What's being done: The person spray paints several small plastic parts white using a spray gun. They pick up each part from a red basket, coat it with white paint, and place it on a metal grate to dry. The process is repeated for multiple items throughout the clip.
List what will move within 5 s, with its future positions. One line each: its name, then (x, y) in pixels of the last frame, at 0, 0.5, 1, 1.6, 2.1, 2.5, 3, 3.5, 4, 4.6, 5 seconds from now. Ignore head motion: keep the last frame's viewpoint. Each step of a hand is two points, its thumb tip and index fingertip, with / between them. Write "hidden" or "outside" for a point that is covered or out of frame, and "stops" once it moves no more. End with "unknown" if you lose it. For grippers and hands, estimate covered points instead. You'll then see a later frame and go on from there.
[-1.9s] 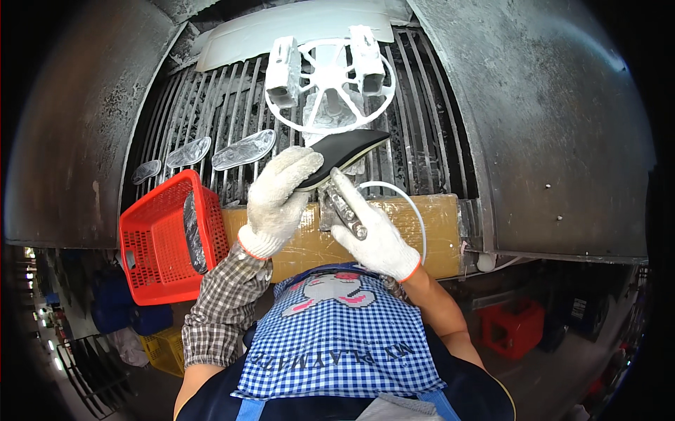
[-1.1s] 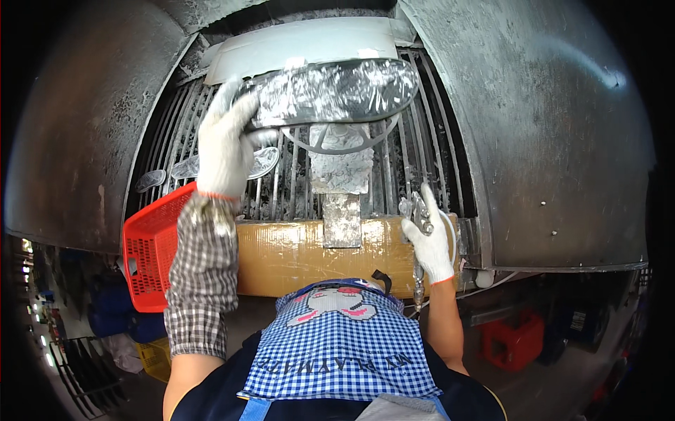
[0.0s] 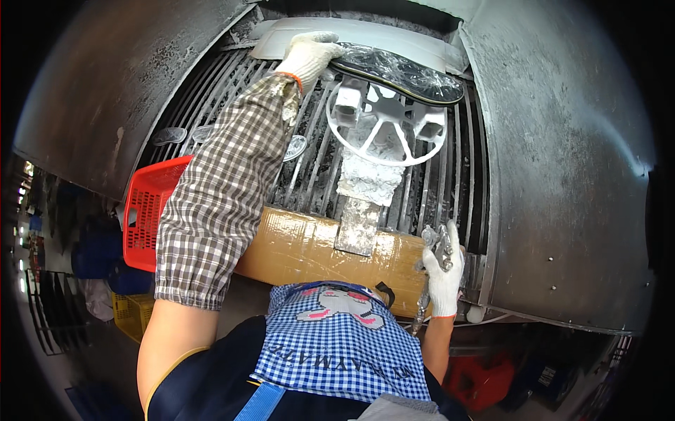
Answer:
metal spray gun: (441, 244) (449, 242) (439, 161) (446, 146) (472, 161) (493, 166) (512, 170) (514, 190) (507, 196) (484, 180) (488, 163)
left hand: (341, 48)/(337, 40) (313, 73)/(299, 65) (364, 165)/(371, 154) (365, 159)/(374, 157) (365, 159)/(375, 152) (355, 156)/(365, 154) (338, 146)/(349, 145) (330, 146)/(337, 145) (356, 156)/(367, 150) (326, 137)/(341, 132) (313, 127)/(322, 126)
right hand: (426, 252)/(449, 224) (438, 245)/(457, 221) (432, 179)/(452, 130) (435, 156)/(453, 118) (466, 163)/(483, 133) (490, 169)/(504, 142) (510, 171)/(522, 148) (517, 197)/(527, 167) (508, 203)/(520, 170) (484, 186)/(493, 153) (485, 167)/(492, 139)

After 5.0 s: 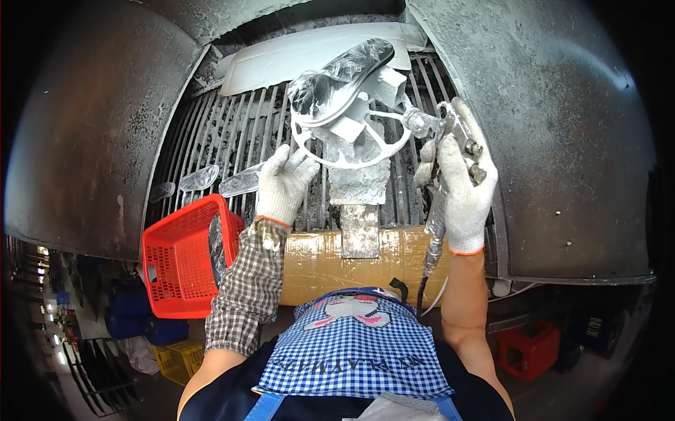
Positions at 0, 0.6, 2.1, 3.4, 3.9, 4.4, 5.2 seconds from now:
metal spray gun: (449, 135) (464, 135) (459, 132) (480, 181) (459, 182) (429, 162) (470, 132)
left hand: (282, 151)/(292, 147) (265, 132)/(274, 135) (306, 157)/(325, 153) (318, 164)/(338, 161) (289, 160)/(317, 152) (270, 150)/(291, 149) (299, 161)/(325, 152)
right hand: (443, 140)/(448, 108) (462, 139)/(470, 107) (454, 136)/(467, 107) (487, 186)/(495, 148) (462, 190)/(468, 149) (421, 177)/(425, 134) (460, 135)/(476, 107)

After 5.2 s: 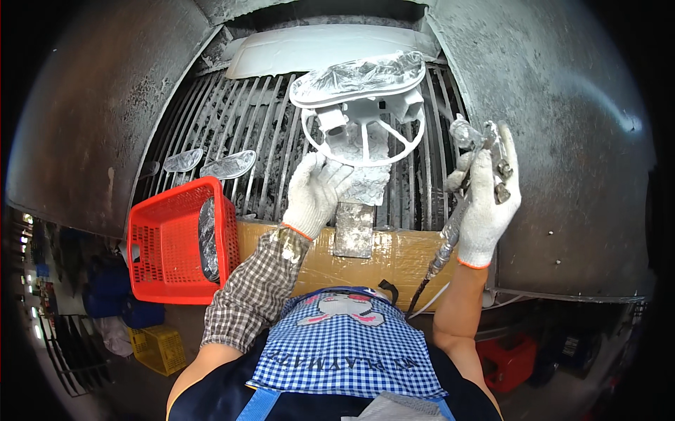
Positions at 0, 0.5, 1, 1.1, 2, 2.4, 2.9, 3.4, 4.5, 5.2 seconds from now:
metal spray gun: (485, 149) (426, 144) (447, 207) (448, 221) (441, 244) (436, 243) (430, 238) (423, 237) (431, 241) (418, 245)
plastic-wrapped shoe sole: (358, 79) (358, 78) (359, 79) (359, 79) (225, 88) (267, 163) (272, 168) stops
plastic-wrapped shoe sole: (208, 239) (208, 239) (208, 239) (208, 239) (208, 239) (208, 239) (208, 239) (208, 239) (201, 236) (333, 216)
left hand: (307, 154)/(332, 148) (299, 150)/(322, 147) (344, 149)/(356, 145) (355, 115)/(363, 114) (235, 86)/(235, 81) (276, 165)/(275, 160) (288, 178)/(298, 182) (221, 239)/(199, 225) (189, 259)/(190, 254) (290, 232)/(300, 224)
right hand: (477, 151)/(492, 126) (416, 159)/(434, 120) (441, 213)/(453, 184) (440, 229)/(456, 203) (439, 248)/(452, 227) (433, 249)/(445, 227) (427, 247)/(439, 223) (420, 244)/(433, 221) (424, 250)/(438, 225) (409, 256)/(423, 225)

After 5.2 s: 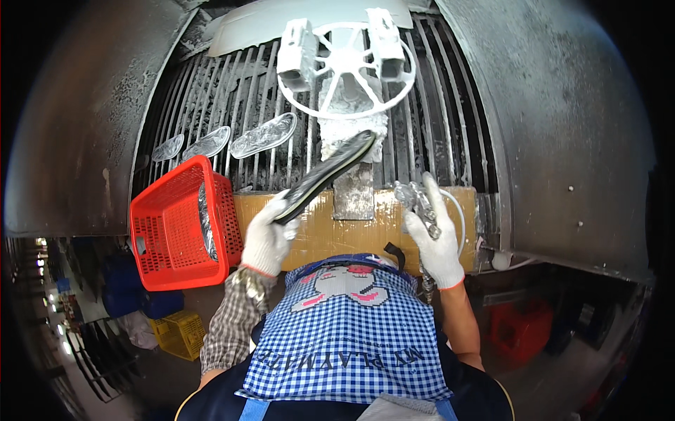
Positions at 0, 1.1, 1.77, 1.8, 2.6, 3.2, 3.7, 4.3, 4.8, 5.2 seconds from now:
metal spray gun: (420, 202) (431, 187) (385, 219) (387, 220) (421, 214) (421, 212) (426, 210) (438, 146) (341, 100) (383, 74)
plastic-wrapped shoe sole: (325, 177) (389, 169) (406, 157) (406, 155) (336, 16) (348, 24) (342, 26) (342, 26) (336, 26) (321, 24)
left hand: (279, 200)/(290, 190) (338, 184)/(356, 175) (364, 160)/(375, 138) (365, 159)/(375, 133) (264, 11)/(267, 8) (284, 23)/(282, 23) (252, 62)/(243, 62) (315, 114)/(327, 108) (345, 111)/(361, 108) (348, 113)/(357, 109)
right hand: (409, 215)/(424, 180) (417, 191)/(437, 151) (379, 241)/(383, 197) (380, 245)/(385, 200) (408, 225)/(423, 191) (409, 220)/(426, 185) (415, 216)/(432, 186) (436, 159)/(441, 124) (349, 123)/(355, 59) (381, 87)/(386, 46)

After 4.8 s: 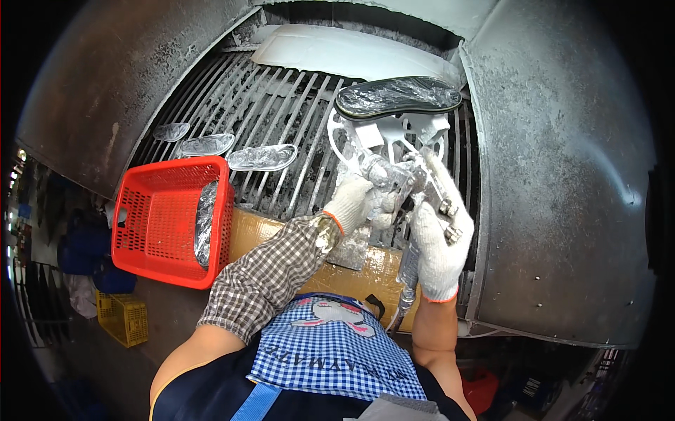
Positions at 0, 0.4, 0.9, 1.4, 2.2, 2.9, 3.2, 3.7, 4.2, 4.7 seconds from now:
metal spray gun: (413, 184) (440, 170) (460, 174) (462, 173) (484, 172) (495, 176) (514, 184) (514, 189) (517, 212) (509, 219)
plastic-wrapped shoe sole: (398, 97) (398, 98) (398, 98) (398, 98) (398, 98) (404, 98) (405, 99) (407, 101) (410, 106) (411, 108)
left hand: (371, 170)/(385, 172) (378, 175)/(385, 174) (376, 173)/(384, 173) (374, 174)/(382, 171) (370, 170)/(380, 170) (352, 165)/(366, 165) (342, 163)/(355, 164) (320, 150)/(332, 154) (359, 181)/(366, 182) (348, 172)/(361, 169)
right hand: (416, 206)/(431, 155) (438, 181)/(448, 147) (449, 182)/(464, 154) (457, 178)/(471, 152) (480, 177)/(494, 157) (493, 180)/(504, 161) (509, 187)/(522, 169) (514, 192)/(522, 173) (520, 222)/(528, 196) (513, 230)/(520, 200)

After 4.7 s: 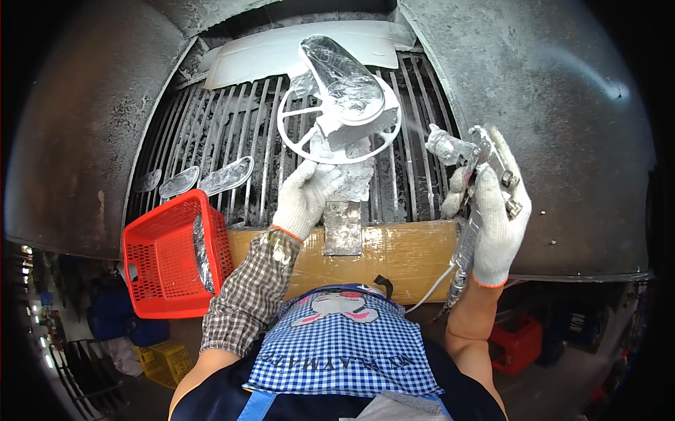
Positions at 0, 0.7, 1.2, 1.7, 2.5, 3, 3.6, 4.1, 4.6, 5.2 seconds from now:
metal spray gun: (477, 158) (441, 148) (440, 132) (458, 132) (416, 125) (460, 129) (468, 151) (479, 160) (465, 167) (411, 144)
plastic-wrapped shoe sole: (342, 79) (334, 81) (335, 84) (337, 85) (328, 77) (335, 76) (339, 77) (340, 78) (336, 79) (331, 80)
left hand: (308, 164)/(322, 156) (277, 153)/(290, 144) (264, 143)/(274, 137) (252, 127)/(262, 124) (308, 165)/(319, 154) (293, 162)/(308, 149) (273, 155)/(286, 147) (296, 162)/(311, 155) (280, 157)/(299, 147) (277, 168)/(294, 166)
right hand: (482, 168)/(485, 132) (445, 157)/(447, 122) (443, 139)/(442, 111) (461, 135)/(462, 108) (415, 135)/(422, 102) (461, 133)/(466, 108) (468, 162)/(478, 132) (476, 172)/(483, 141) (463, 181)/(468, 145) (411, 154)/(415, 121)

